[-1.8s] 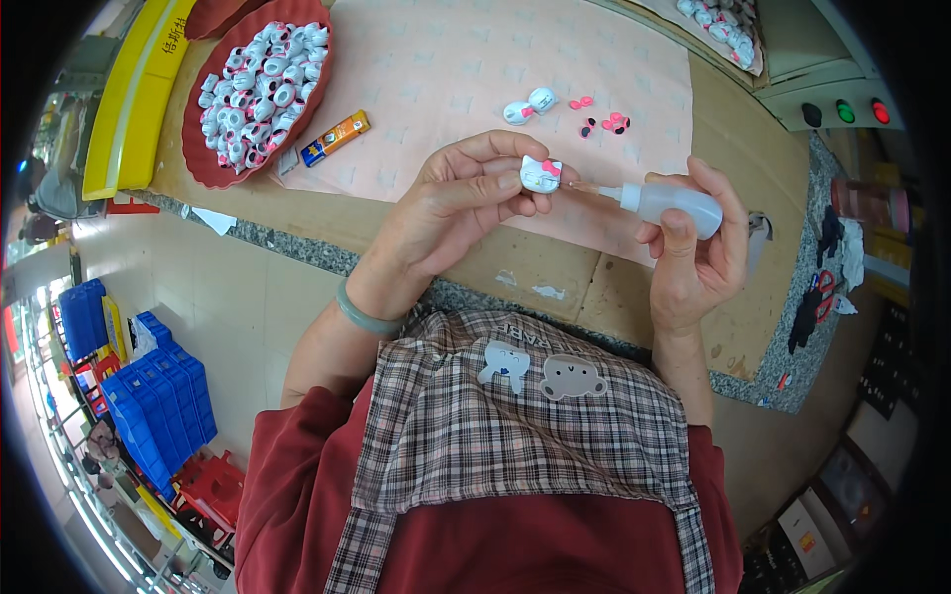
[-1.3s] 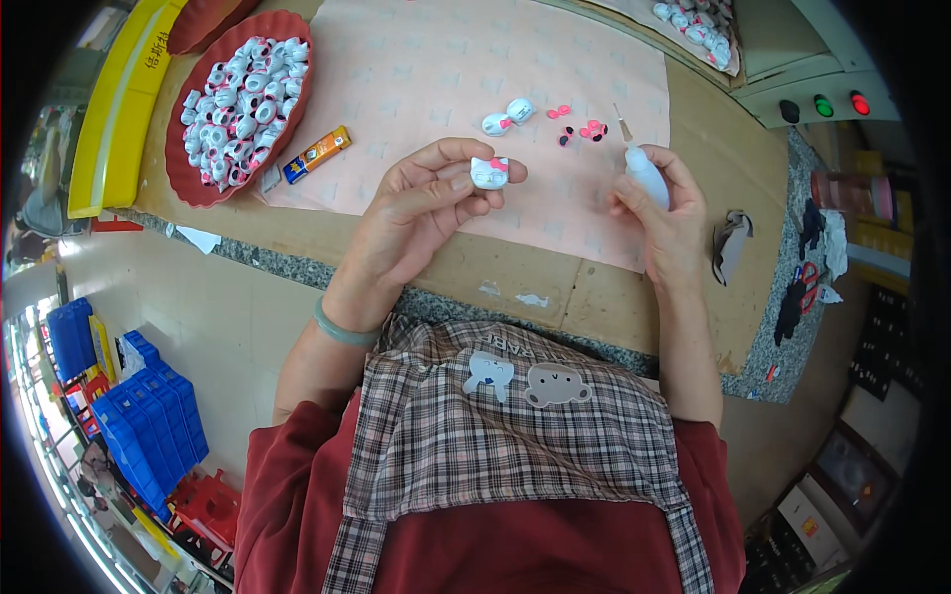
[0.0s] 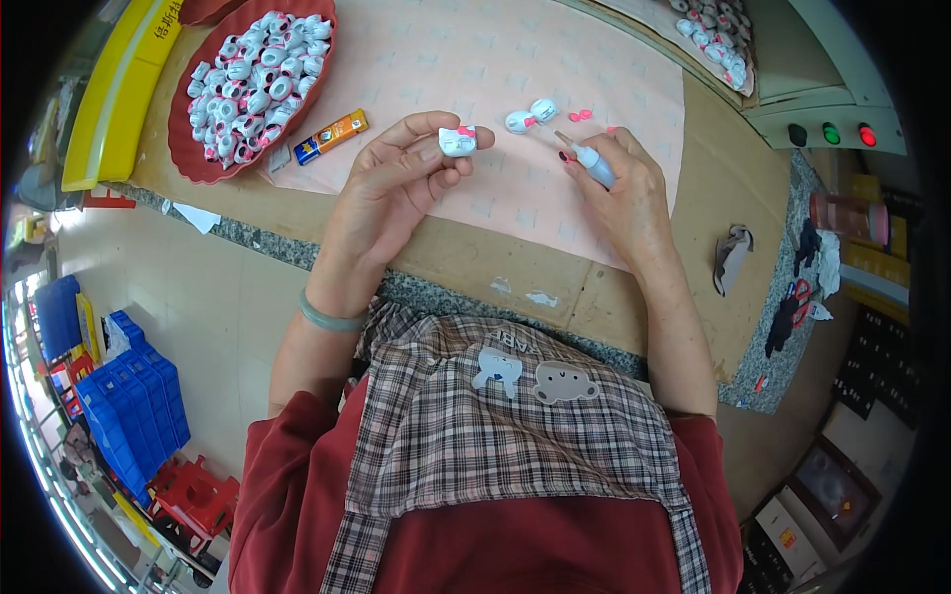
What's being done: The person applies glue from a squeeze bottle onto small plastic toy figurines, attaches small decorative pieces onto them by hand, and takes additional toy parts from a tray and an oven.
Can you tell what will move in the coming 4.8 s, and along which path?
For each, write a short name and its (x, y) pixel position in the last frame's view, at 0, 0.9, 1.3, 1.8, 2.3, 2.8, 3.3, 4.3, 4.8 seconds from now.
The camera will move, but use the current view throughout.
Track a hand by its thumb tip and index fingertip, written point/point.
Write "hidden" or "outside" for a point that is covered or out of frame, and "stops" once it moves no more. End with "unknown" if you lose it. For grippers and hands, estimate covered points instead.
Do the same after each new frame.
translucent glue squeeze bottle: (593, 163) (624, 209) (616, 210) (604, 224) (601, 214) (593, 204) (590, 191) (594, 164) (590, 166)
white cat-head figurine with pink bow: (458, 141) (547, 205) (544, 209) (540, 205) (541, 209) (539, 193) (534, 187) (539, 163) (537, 164)
tiny pink sunglasses with dark lenses: (566, 156) (561, 217) (557, 218) hidden hidden hidden hidden hidden hidden
left hand: (433, 144)/(457, 119) (534, 211)/(549, 183) (535, 217)/(546, 188) (542, 217)/(552, 187) (541, 220)/(557, 192) (533, 207)/(555, 181) (525, 202)/(549, 175) (534, 183)/(553, 161) (536, 180)/(555, 156)
right hand: (581, 164)/(587, 152) (573, 220)/(579, 210) (566, 218)/(571, 214) (556, 220)/(569, 216) (554, 221)/(572, 205) (553, 196)/(572, 181) (547, 194)/(560, 180) (550, 169)/(558, 151) (546, 168)/(555, 151)

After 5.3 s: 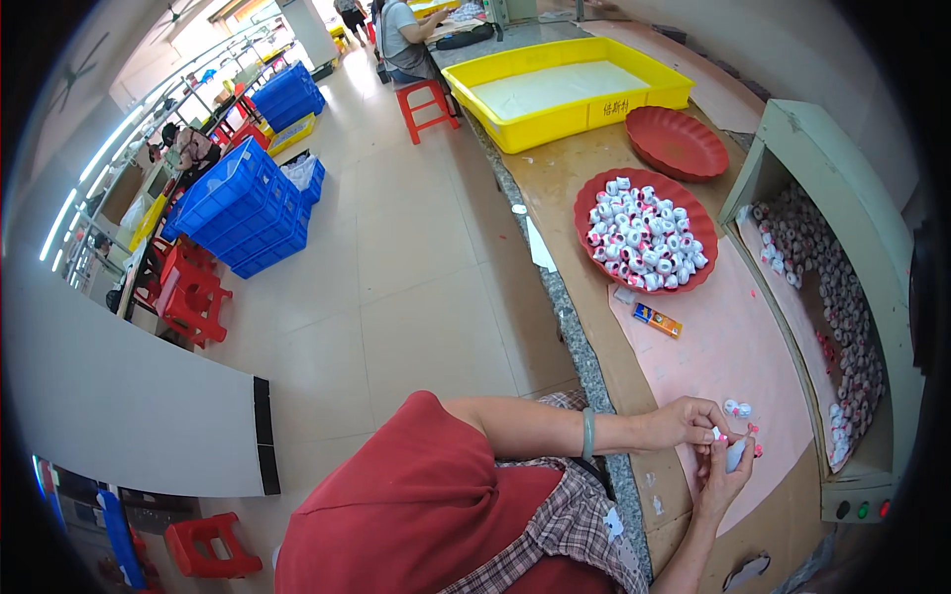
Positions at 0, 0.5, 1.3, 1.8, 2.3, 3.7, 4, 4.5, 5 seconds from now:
translucent glue squeeze bottle: (736, 454) (734, 456) (733, 457) (733, 459) (744, 470) (752, 498) (743, 496) (757, 501) (751, 506)
white cat-head figurine with pink bow: (731, 405) (731, 405) (731, 405) (731, 405) (731, 405) (733, 401) (725, 428) (720, 453) (717, 457)
left hand: (715, 439)/(727, 432) (713, 436)/(722, 433) (711, 437)/(722, 433) (714, 437)/(724, 432) (712, 432)/(726, 426) (729, 407)/(746, 398) (725, 428)/(734, 422) (715, 455)/(730, 443) (713, 461)/(726, 448)
right hand: (721, 439)/(726, 443) (720, 437)/(725, 442) (719, 437)/(724, 444) (721, 438)/(724, 442) (734, 452)/(733, 450) (743, 482)/(746, 479) (746, 487)/(752, 477) (758, 498)/(772, 484) (754, 510)/(777, 492)

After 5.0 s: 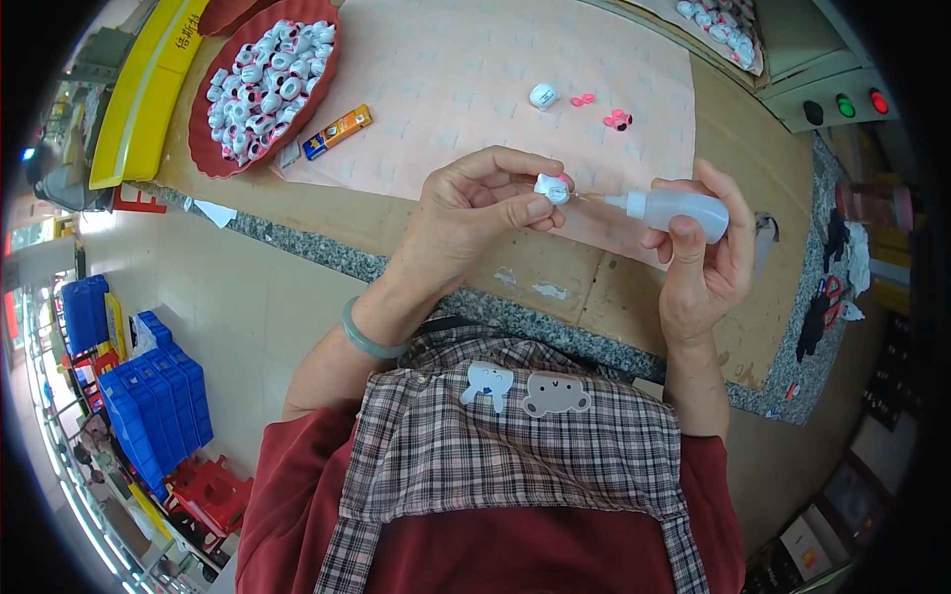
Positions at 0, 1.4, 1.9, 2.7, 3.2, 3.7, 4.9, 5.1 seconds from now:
translucent glue squeeze bottle: (676, 212) hidden hidden (674, 210) (665, 210) (666, 211) (655, 124) (662, 138)
white cat-head figurine with pink bow: (553, 189) (548, 186) (553, 192) (541, 182) (543, 182) (544, 188) (530, 190) (530, 188)
left hand: (549, 202)/(556, 167) (542, 196)/(552, 163) (538, 200)/(557, 167) (520, 187)/(543, 156) (525, 188)/(547, 158) (521, 194)/(547, 161) (514, 197)/(536, 167) (515, 198)/(535, 164)

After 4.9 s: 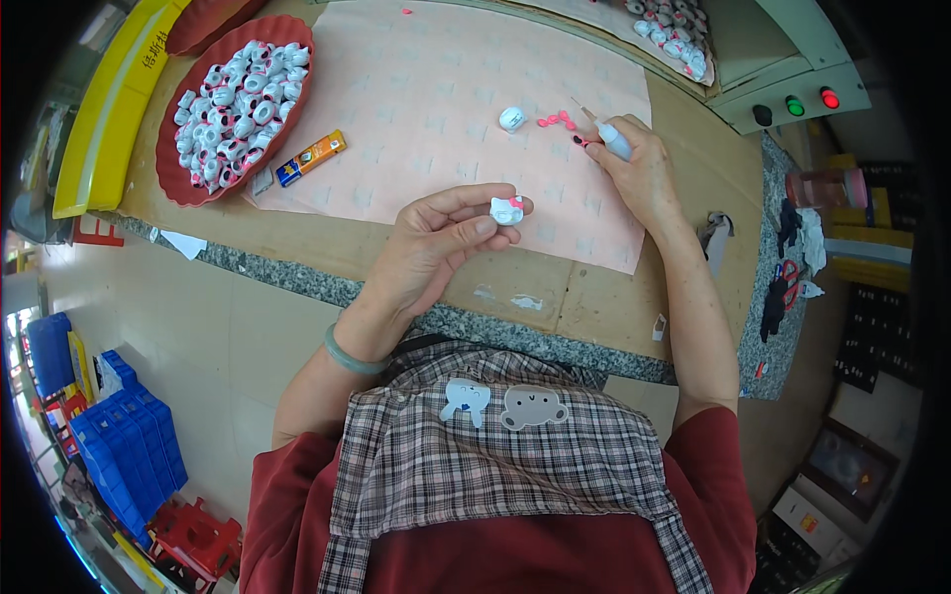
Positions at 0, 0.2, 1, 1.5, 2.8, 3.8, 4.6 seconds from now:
translucent glue squeeze bottle: (614, 140) (621, 152) (595, 219) (585, 220) (559, 214) (576, 215) (569, 228)
white cat-head figurine with pink bow: (507, 209) (506, 208) (523, 225) (523, 229) (506, 215) stops
tiny pink sunglasses with dark lenses: (580, 141) (581, 151) (532, 233) (529, 236) hidden (497, 223) (502, 227)
left hand: (491, 217)/(509, 187) (492, 218)/(507, 185) (516, 235)/(522, 207) (516, 240)/(523, 213) (508, 226)/(508, 201) (485, 224)/(502, 184) (498, 239)/(510, 193)
right hand: (598, 142)/(597, 133) (597, 157)/(596, 152) (552, 231)/(548, 225) (540, 234)/(546, 232) (521, 216)/(537, 202) (535, 220)/(534, 204) (522, 234)/(528, 202)

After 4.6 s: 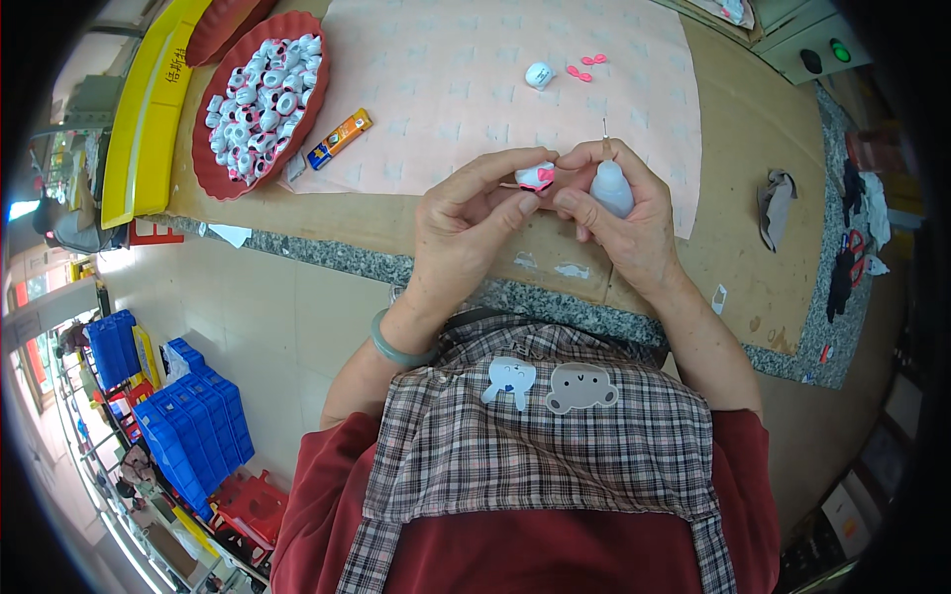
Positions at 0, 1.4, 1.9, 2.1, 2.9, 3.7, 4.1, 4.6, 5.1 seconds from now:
translucent glue squeeze bottle: (611, 187) (612, 191) (622, 183) (628, 181) (687, 159) (677, 174) stops
white cat-head figurine with pink bow: (538, 74) (538, 74) (538, 74) (532, 78) (544, 150) (550, 158) (547, 158) (544, 159) (539, 156)
left hand: (533, 203)/(541, 152) (251, 114)/(233, 91) (529, 84)/(551, 56) (533, 89)/(552, 59) (521, 156)/(541, 122) (539, 167)/(551, 134) unknown
right hand: (559, 196)/(563, 161) (568, 196)/(571, 177) (575, 184)/(579, 169) (580, 183)/(585, 163) (677, 161)/(686, 116) (671, 177)/(694, 116) unknown

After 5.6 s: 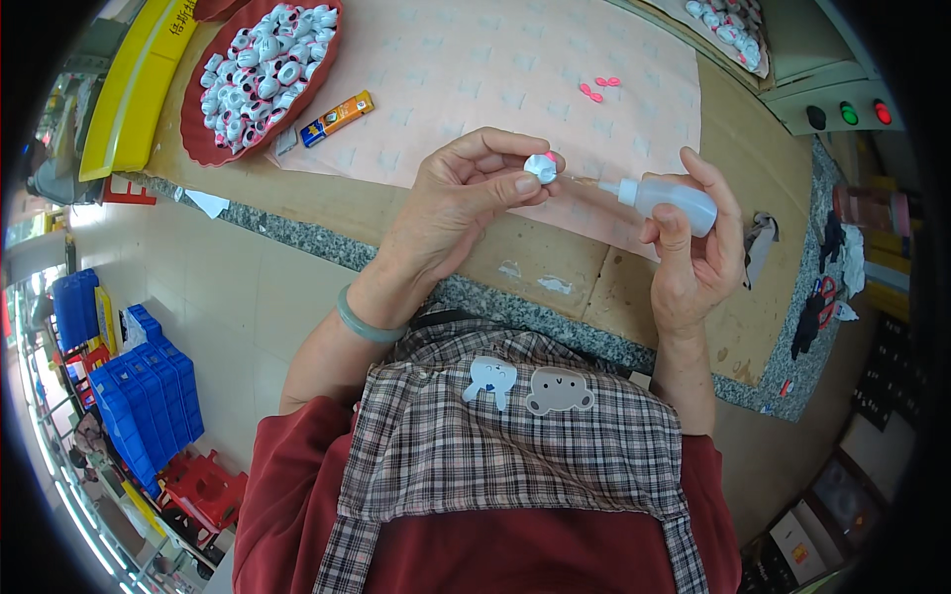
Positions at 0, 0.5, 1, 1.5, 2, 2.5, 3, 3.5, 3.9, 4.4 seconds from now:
translucent glue squeeze bottle: (667, 202) (663, 204) (677, 206) (676, 205) (674, 193) (671, 183) (669, 174) (652, 124) (623, 97) (613, 88)
left hand: (533, 179)/(544, 145) (535, 179)/(551, 148) (522, 174)/(550, 147) (516, 172)/(545, 146) (513, 169)/(542, 141) (517, 178)/(547, 154) (503, 171)/(531, 144) stops

